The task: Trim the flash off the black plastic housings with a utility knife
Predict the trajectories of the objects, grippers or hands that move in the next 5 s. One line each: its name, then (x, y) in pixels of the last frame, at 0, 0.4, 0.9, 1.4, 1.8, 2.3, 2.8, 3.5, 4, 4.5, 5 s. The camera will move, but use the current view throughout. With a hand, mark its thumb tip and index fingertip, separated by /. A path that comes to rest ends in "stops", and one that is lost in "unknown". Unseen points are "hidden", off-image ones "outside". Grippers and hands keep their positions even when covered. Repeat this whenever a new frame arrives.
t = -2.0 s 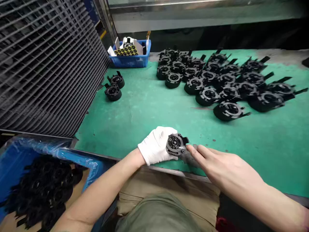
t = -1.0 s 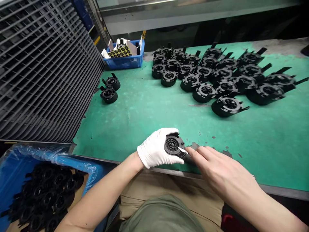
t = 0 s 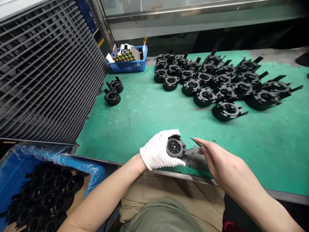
black round plastic housing: (176, 148) (175, 147) (174, 147) (175, 148) (175, 149) (176, 148) (175, 147) (177, 155) stops
metal utility knife: (198, 144) (187, 151) (187, 149) (187, 150) (187, 151) (196, 149) (199, 148) (192, 157) (191, 158) stops
left hand: (185, 170)/(178, 132) (183, 170)/(179, 134) (185, 170)/(178, 133) (183, 170)/(179, 134) (184, 170)/(179, 135) (186, 171)/(180, 134) (186, 170)/(179, 133) (184, 178)/(178, 151) (186, 178)/(180, 150) (186, 174)/(178, 154) (184, 176)/(179, 143)
right hand: (203, 152)/(195, 142) (207, 159)/(188, 148) (204, 158)/(190, 150) (204, 158)/(189, 148) (204, 160)/(190, 150) (200, 153)/(189, 142) (202, 152)/(192, 139) (210, 166)/(195, 154) (215, 171)/(191, 154) (212, 164)/(189, 156) (214, 175)/(192, 152)

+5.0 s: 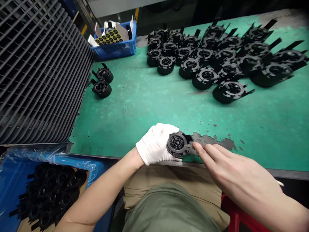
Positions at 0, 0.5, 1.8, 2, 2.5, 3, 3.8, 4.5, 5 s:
black round plastic housing: (178, 144) (176, 137) (177, 142) (178, 142) (179, 141) (179, 140) (176, 133) (176, 130) (180, 135)
metal utility knife: (192, 147) (202, 139) (191, 147) (190, 144) (201, 143) (220, 119) (188, 131) (196, 123) (192, 137)
left hand: (184, 163)/(178, 131) (188, 159)/(172, 129) (188, 166)/(182, 127) (189, 165)/(182, 127) (188, 164)/(182, 126) (190, 161)/(183, 123) (183, 151)/(176, 120) (186, 149)/(172, 120) (196, 152)/(177, 126)
right hand: (215, 160)/(192, 139) (209, 146)/(199, 142) (213, 153)/(194, 148) (211, 150)/(195, 148) (210, 149)/(199, 139) (216, 123)/(208, 114) (205, 134)/(191, 134) (202, 126)/(190, 125) (210, 148)/(192, 134)

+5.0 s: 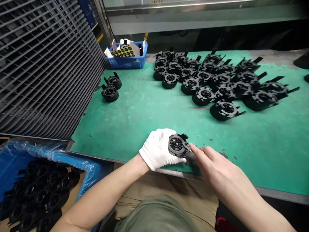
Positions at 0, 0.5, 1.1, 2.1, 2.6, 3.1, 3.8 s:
metal utility knife: (189, 149) (187, 148) (209, 149) (194, 150) (199, 147) (204, 144) hidden
left hand: (192, 163)/(176, 136) (186, 159)/(175, 136) (175, 161)/(182, 137) (185, 169)/(190, 135) (185, 167)/(190, 136) (190, 165)/(177, 133) (188, 164)/(175, 132)
right hand: (205, 161)/(189, 146) (209, 161)/(191, 151) (217, 156)/(199, 142) (218, 151)/(192, 148) unknown

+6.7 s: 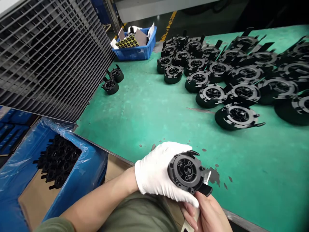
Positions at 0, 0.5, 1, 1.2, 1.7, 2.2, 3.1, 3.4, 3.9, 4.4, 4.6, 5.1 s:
black round plastic housing: (187, 171) (174, 159) (170, 156) (167, 154) (164, 154) (166, 153) (167, 154) (167, 154) (168, 153) (164, 152) stops
metal utility knife: hidden hidden (219, 168) (215, 162) (191, 157) (189, 158) (182, 152) (183, 152) (193, 149) (218, 159) (209, 154) (185, 169)
left hand: (204, 223)/(195, 154) (181, 192)/(175, 132) (168, 170)/(172, 139) (159, 160)/(166, 136) (169, 186)/(166, 136) (172, 178)/(168, 137) (174, 174)/(169, 143) (175, 174)/(170, 145) (175, 174)/(170, 143) (150, 137)/(150, 125) (147, 139)/(153, 131) (152, 152)/(158, 146)

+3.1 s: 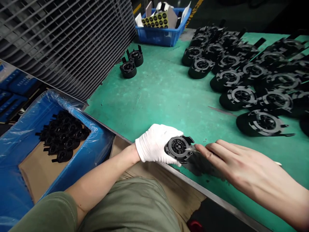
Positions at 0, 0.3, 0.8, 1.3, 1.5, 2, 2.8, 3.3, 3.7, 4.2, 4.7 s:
black round plastic housing: (179, 148) (179, 149) (181, 148) (178, 146) (178, 146) (179, 147) (195, 165) (196, 174) (178, 152) (169, 150) (180, 155)
metal utility knife: (194, 149) (194, 149) (209, 148) (232, 161) (226, 155) (199, 165) (235, 167) (228, 177) (217, 173) (205, 168) (203, 163)
left hand: (185, 168)/(182, 138) (185, 168)/(182, 140) (185, 167)/(182, 138) (166, 129)/(166, 118) (162, 131)/(168, 123) (166, 144)/(172, 139) (179, 164)/(199, 153) (192, 188)/(202, 165) (181, 170)/(184, 144) (171, 170)/(175, 141) (181, 176)/(184, 138)
right hand: (220, 157)/(195, 148) (217, 155)/(193, 145) (217, 155)/(201, 146) (218, 159)/(215, 154) (211, 153)/(206, 145) (189, 164)/(186, 164) (220, 162)/(211, 156) (217, 171)/(204, 167) unknown

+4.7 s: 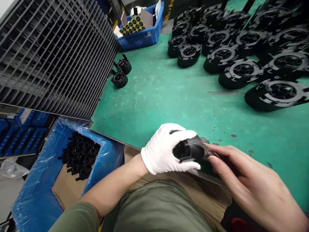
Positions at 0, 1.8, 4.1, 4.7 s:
black round plastic housing: (190, 150) (184, 148) (181, 143) (184, 141)
metal utility knife: (215, 155) (190, 153) (204, 144) (220, 139)
left hand: (197, 173)/(190, 132) (181, 149)/(197, 132) (191, 168)/(189, 126) (184, 152)/(180, 124)
right hand: (211, 157)/(202, 149) (207, 160)/(199, 165) (218, 152)/(201, 145) (222, 143)/(205, 135)

